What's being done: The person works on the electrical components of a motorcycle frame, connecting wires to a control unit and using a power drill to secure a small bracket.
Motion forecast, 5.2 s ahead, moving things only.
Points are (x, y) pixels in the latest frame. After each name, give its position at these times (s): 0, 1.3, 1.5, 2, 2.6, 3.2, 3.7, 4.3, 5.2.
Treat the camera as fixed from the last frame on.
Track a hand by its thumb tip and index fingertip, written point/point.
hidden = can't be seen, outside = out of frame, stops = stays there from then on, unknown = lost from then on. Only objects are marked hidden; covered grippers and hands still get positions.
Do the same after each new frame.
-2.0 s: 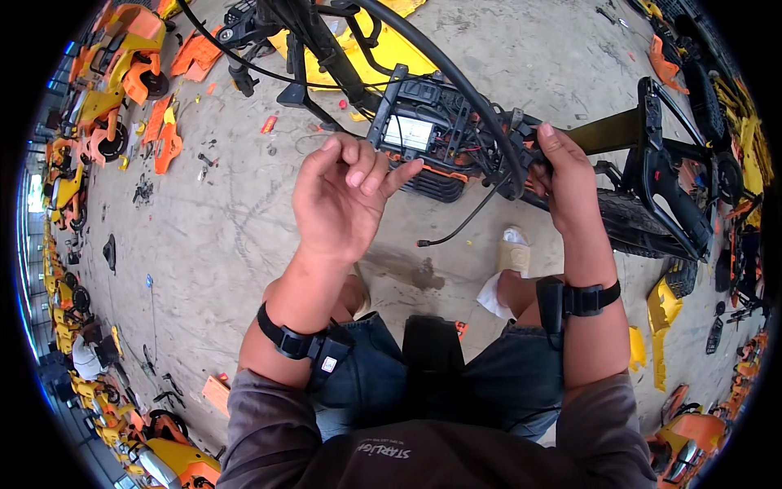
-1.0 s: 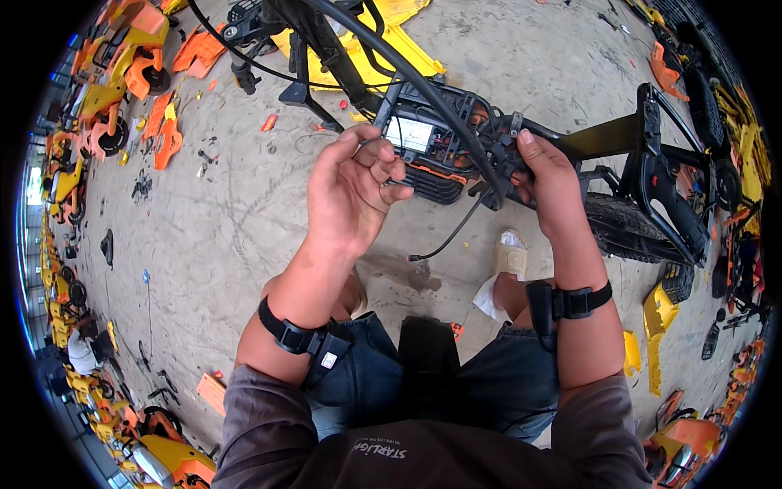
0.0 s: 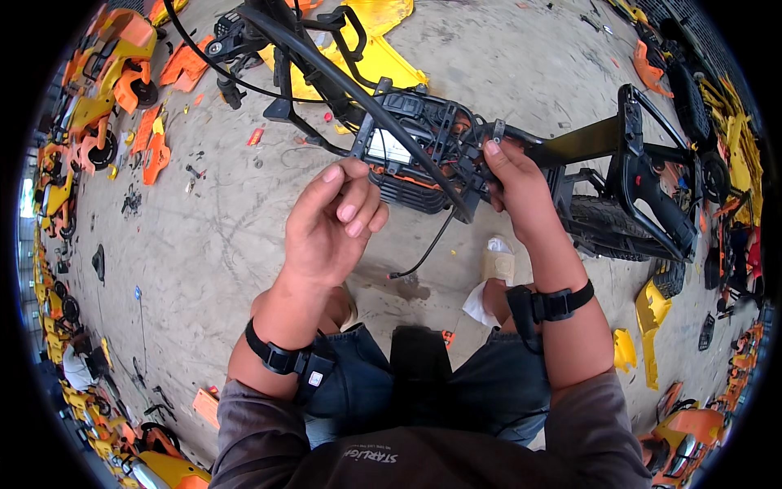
black brake lever assembly with cable: (474, 177) (424, 203) (378, 229) (385, 223) (397, 214) (412, 212) (412, 217) (388, 223) (393, 222)
left hand: (326, 169)/(362, 167) (319, 162)/(335, 170) (392, 163)/(412, 179) (385, 164)/(407, 177) (397, 170)/(416, 187) (407, 168)/(421, 187) (407, 168)/(423, 189) (390, 171)/(408, 187) (397, 169)/(414, 189)
right hand: (488, 142)/(472, 156) (437, 165)/(432, 181) (400, 189)/(401, 180) (405, 186)/(414, 179) (405, 189)/(413, 184) (416, 187)/(418, 183) (415, 189)/(417, 184) (430, 238)/(427, 201) (484, 417)/(516, 403)

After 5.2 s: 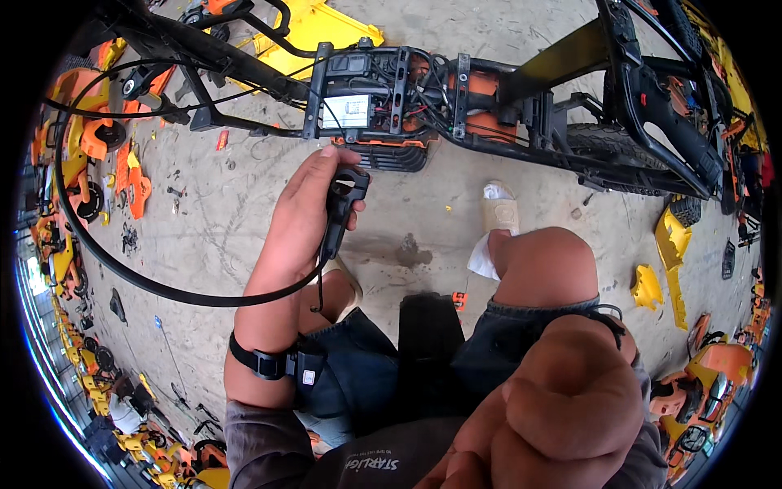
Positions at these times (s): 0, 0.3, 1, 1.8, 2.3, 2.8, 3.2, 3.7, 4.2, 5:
black brake lever assembly with cable: (341, 205) (344, 203) (346, 205) (345, 206) (351, 200) (347, 207) (348, 214) stops
left hand: (328, 144)/(360, 159) (328, 146)/(359, 161) (332, 149)/(366, 163) (333, 150)/(365, 162) (332, 149)/(365, 161) (331, 153)/(366, 165) (343, 160)/(369, 159) (350, 168)/(373, 160) stops
right hand: (422, 482)/(475, 459) outside/(461, 460) (433, 477)/(488, 459) outside/(451, 481) (420, 214)/(406, 195) (440, 112)/(397, 107) (434, 111)/(393, 105) (421, 113)/(384, 109) (410, 121)/(376, 124) (460, 81)/(459, 132)

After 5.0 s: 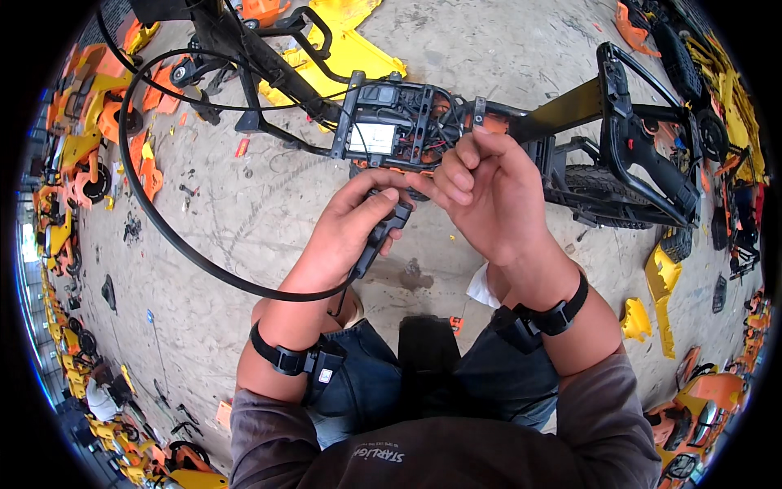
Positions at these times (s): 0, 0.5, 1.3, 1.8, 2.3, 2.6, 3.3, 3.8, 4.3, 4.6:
left hand: (392, 189)/(408, 183) (394, 192)/(406, 186) (395, 198)/(407, 195) (390, 199)/(402, 195) (392, 204)/(405, 201) (396, 203)/(407, 202) (395, 202)/(407, 200) (399, 204)/(410, 202) (405, 203)/(417, 199) (404, 198)/(416, 192)
right hand: (485, 128)/(482, 167) (439, 377)/(473, 346) (414, 483)/(443, 451) (417, 473)/(449, 436) (406, 472)/(451, 436) (407, 472)/(456, 431) (400, 475)/(457, 439) (412, 473)/(460, 427) (531, 179)/(525, 237) (529, 152)/(533, 218)

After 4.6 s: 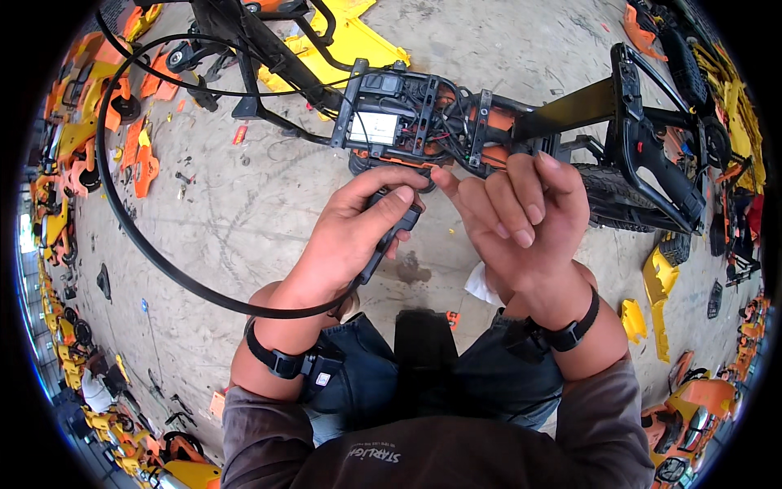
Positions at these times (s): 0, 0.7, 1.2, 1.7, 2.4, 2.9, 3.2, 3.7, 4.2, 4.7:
black brake lever assembly with cable: (393, 232) (375, 214) (374, 212) (387, 198) (436, 176) (422, 176) (421, 176) (411, 173) (373, 166) (382, 201)
left hand: (410, 191)/(423, 185) (408, 191)/(417, 186) (411, 208)/(413, 199) (413, 202)/(410, 199) (434, 180)/(429, 182) (422, 177)/(420, 177) (423, 178)/(418, 182) (416, 172)/(417, 174) (393, 159)/(391, 166) (398, 158)/(394, 162)
right hand: (546, 150)/(547, 219) (545, 172)/(532, 240) (508, 220)/(486, 258) (465, 176)/(461, 212) (449, 147)/(461, 156) (429, 151)/(433, 161) (425, 161)/(432, 162) (425, 147)/(427, 160) (419, 156)/(430, 163) (412, 169)/(416, 166)

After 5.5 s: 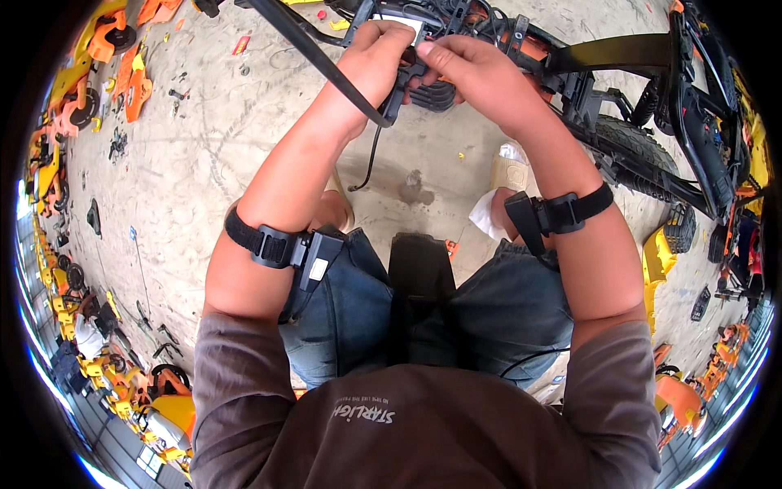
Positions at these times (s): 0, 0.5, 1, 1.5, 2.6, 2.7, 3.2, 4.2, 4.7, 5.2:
black brake lever assembly with cable: (401, 79) (407, 90) (402, 84) (401, 96) (422, 94) (426, 89) (424, 93) (428, 94) (432, 103) (422, 90)
left hand: (408, 31)/(410, 38) (414, 41)/(408, 49) (403, 33)/(404, 41) (398, 48)/(410, 58) (420, 49)/(439, 75) (414, 46)/(440, 75) (421, 54)/(438, 73) (428, 74)/(430, 80) (436, 90)/(429, 89) (424, 70)/(422, 76)
right hand: (421, 54)/(425, 66) (414, 65)/(417, 70) (413, 70)/(417, 75) (421, 73)/(425, 83) (436, 56)/(423, 57) (443, 54)/(423, 50) (441, 64)/(423, 46) (442, 40)/(442, 60) (441, 68)/(429, 51) (470, 64)/(465, 65)

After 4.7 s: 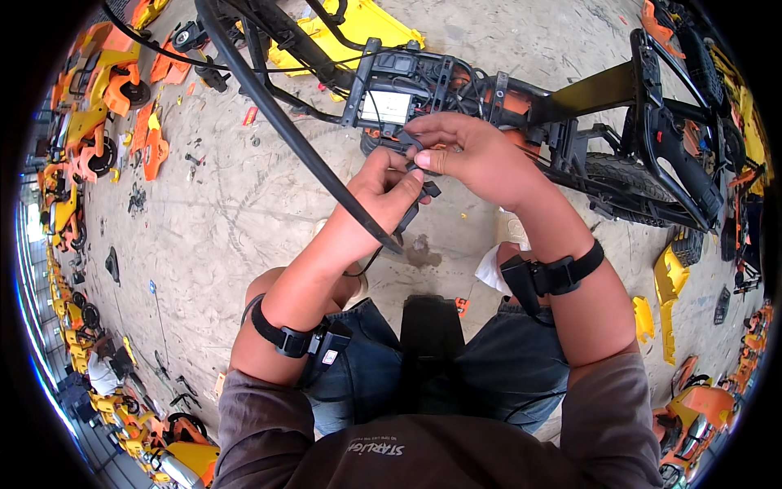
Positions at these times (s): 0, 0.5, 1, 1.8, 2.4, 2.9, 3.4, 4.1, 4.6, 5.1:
black brake lever assembly with cable: (418, 186) (408, 173) (422, 188) (419, 183) (420, 181) (423, 190) (428, 186) (425, 186) (426, 188) (426, 192)
left hand: (420, 173)/(416, 171) (408, 155)/(408, 159) (422, 167)/(421, 170) (416, 163)/(416, 165) (418, 164)/(421, 155) (421, 168)/(419, 174) (424, 170)/(422, 174) (420, 170)/(417, 175) stops
right hand: (421, 155)/(411, 135) (447, 144)/(444, 144) (439, 114)/(423, 136) (459, 103)/(451, 130) (434, 153)/(429, 147) (454, 135)/(427, 132) (469, 98)/(454, 126) (458, 100)/(463, 137) (454, 111)/(452, 146) (472, 98)/(465, 119)

